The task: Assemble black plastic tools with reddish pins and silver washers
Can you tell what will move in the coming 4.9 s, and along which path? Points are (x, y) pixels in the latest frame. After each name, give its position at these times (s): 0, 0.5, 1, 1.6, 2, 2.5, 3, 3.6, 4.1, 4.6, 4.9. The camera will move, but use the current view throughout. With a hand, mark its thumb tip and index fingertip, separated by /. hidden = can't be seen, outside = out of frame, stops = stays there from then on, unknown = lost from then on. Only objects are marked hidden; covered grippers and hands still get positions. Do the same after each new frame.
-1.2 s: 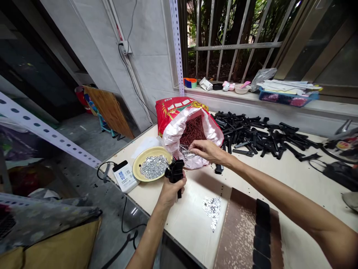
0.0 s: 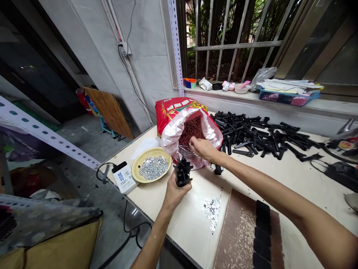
bunch of black plastic tools: (183, 172) (188, 175) (179, 172) (184, 171) (189, 174) (188, 171) (196, 157) (200, 154) (197, 155) (213, 156) (260, 162)
left hand: (191, 183)/(187, 174) (193, 186)/(191, 171) (190, 180)/(186, 176) (190, 182)/(187, 171) (198, 186)/(196, 173) (204, 185)/(201, 173) (209, 165)/(206, 164) (205, 156)/(199, 161) (200, 150)/(200, 152) (227, 167)/(221, 160) (253, 169)/(260, 160)
right hand: (192, 146)/(191, 145) (187, 165)/(180, 164) (196, 154)/(196, 156) (188, 157)/(187, 157) (197, 167)/(184, 169) (204, 151)/(199, 135) (202, 157)/(201, 155) (201, 153)/(199, 151) (201, 158)/(202, 144) (218, 152)/(208, 150) (325, 151)/(317, 144)

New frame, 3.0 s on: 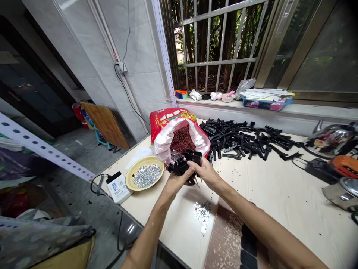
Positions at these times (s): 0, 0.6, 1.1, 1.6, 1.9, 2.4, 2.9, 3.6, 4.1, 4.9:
bunch of black plastic tools: (185, 163) (188, 160) (186, 162) (200, 161) (244, 165) (264, 192) (259, 188) stops
bunch of black plastic tools: hidden hidden hidden hidden hidden hidden hidden (223, 140) (233, 158) (205, 160)
left hand: (194, 169)/(194, 168) (192, 161)/(188, 166) (188, 156)/(190, 159) (212, 170)/(208, 164) (239, 171)/(244, 163) (274, 205)/(260, 176) (229, 151)/(231, 148) (229, 136)/(227, 139) (239, 149)/(237, 151) (220, 160)/(216, 156)
right hand: (188, 162)/(188, 161) (188, 159)/(188, 157) (189, 164)/(190, 151) (202, 157)/(195, 156) (289, 150)/(286, 145) (243, 154)/(239, 151) (239, 143)/(236, 139) (233, 147)/(237, 144) (238, 152)/(240, 148) (236, 151)/(234, 152)

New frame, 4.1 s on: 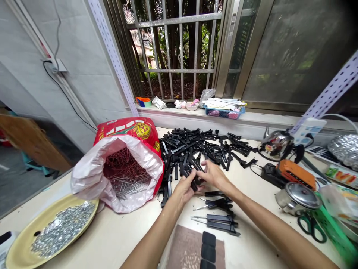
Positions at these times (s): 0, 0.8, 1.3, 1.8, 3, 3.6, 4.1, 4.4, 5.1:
bunch of black plastic tools: (194, 180) (150, 197) (109, 227) (105, 229) (76, 253) (49, 257) outside outside (73, 264)
thin reddish pin: hidden hidden hidden hidden (105, 256) (97, 263) (101, 232) (103, 212) hidden
left hand: (198, 170)/(198, 171) (167, 196)/(168, 185) (127, 224)/(129, 214) (118, 225)/(116, 216) (94, 243)/(99, 236) (78, 248)/(79, 237) outside outside/(77, 261) (94, 263)/(98, 250)
right hand: (198, 172)/(202, 165) (195, 172)/(195, 172) (139, 214)/(140, 218) (130, 185)/(132, 182) (116, 265)/(107, 264) (116, 261)/(103, 257) outside (99, 226)/(107, 200) (110, 214)/(112, 209)

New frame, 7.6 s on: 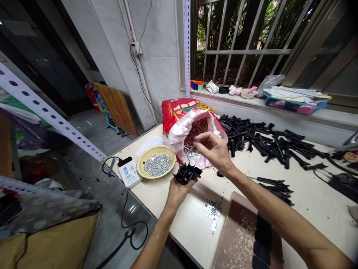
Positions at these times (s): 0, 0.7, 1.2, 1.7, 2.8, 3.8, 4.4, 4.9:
bunch of black plastic tools: (187, 174) (182, 174) (181, 173) (184, 172) (180, 175) (193, 176) (193, 167) (197, 163)
thin reddish pin: hidden hidden (199, 141) (190, 159) hidden hidden hidden hidden
left hand: (196, 179)/(192, 173) (192, 179)/(187, 173) (191, 177)/(187, 171) (194, 178)/(189, 173) (192, 179)/(187, 175) (201, 181)/(196, 178) (202, 169)/(199, 166) (198, 164)/(200, 164)
right hand: (197, 144)/(196, 138) (196, 154)/(196, 156) (198, 147)/(196, 139) (194, 161)/(189, 158) (195, 155)/(193, 157) (194, 167)/(193, 167) (203, 167)/(194, 165) (198, 164)/(194, 165)

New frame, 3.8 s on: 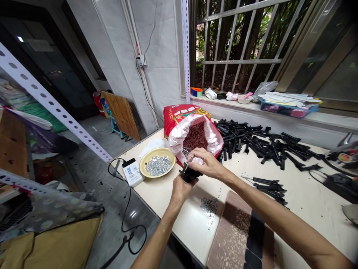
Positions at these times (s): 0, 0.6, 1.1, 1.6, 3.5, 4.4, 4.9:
bunch of black plastic tools: (190, 173) (189, 165) (194, 162) (195, 161) (196, 164) (204, 170) (199, 170)
left hand: (198, 179)/(193, 176) (198, 166)/(196, 165) (194, 162)/(197, 164) (195, 160)/(197, 159) (190, 172)/(188, 162) (207, 182)/(207, 177) (205, 196)/(207, 194)
right hand: (190, 164)/(189, 165) (198, 165)/(191, 164) (194, 163)/(192, 164) (194, 163)/(192, 161) (196, 172)/(198, 169) (267, 183)/(258, 178) (273, 201)/(265, 190)

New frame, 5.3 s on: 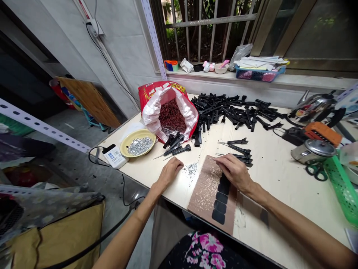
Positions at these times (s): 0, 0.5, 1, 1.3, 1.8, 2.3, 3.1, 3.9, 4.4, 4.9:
black plastic tool with pin: (232, 166) (213, 171) (218, 172) (219, 174) (219, 172) (219, 171) (221, 174) (256, 198) (273, 197) (307, 197)
left hand: (183, 166)/(185, 167) (186, 163)/(185, 161) (191, 164)/(191, 161) (193, 164)/(191, 163) (191, 166)/(190, 165) (190, 166)/(189, 164) (195, 169)/(194, 166) (213, 182)/(216, 170) (213, 182)/(215, 170) (204, 165)/(205, 158)
right hand: (220, 164)/(213, 159) (196, 168)/(190, 163) (201, 168)/(198, 166) (201, 167)/(201, 168) (198, 168)/(199, 169) (198, 168)/(197, 169) (202, 170)/(200, 171) (236, 181)/(231, 181) (250, 192)/(247, 195) (229, 152)/(230, 155)

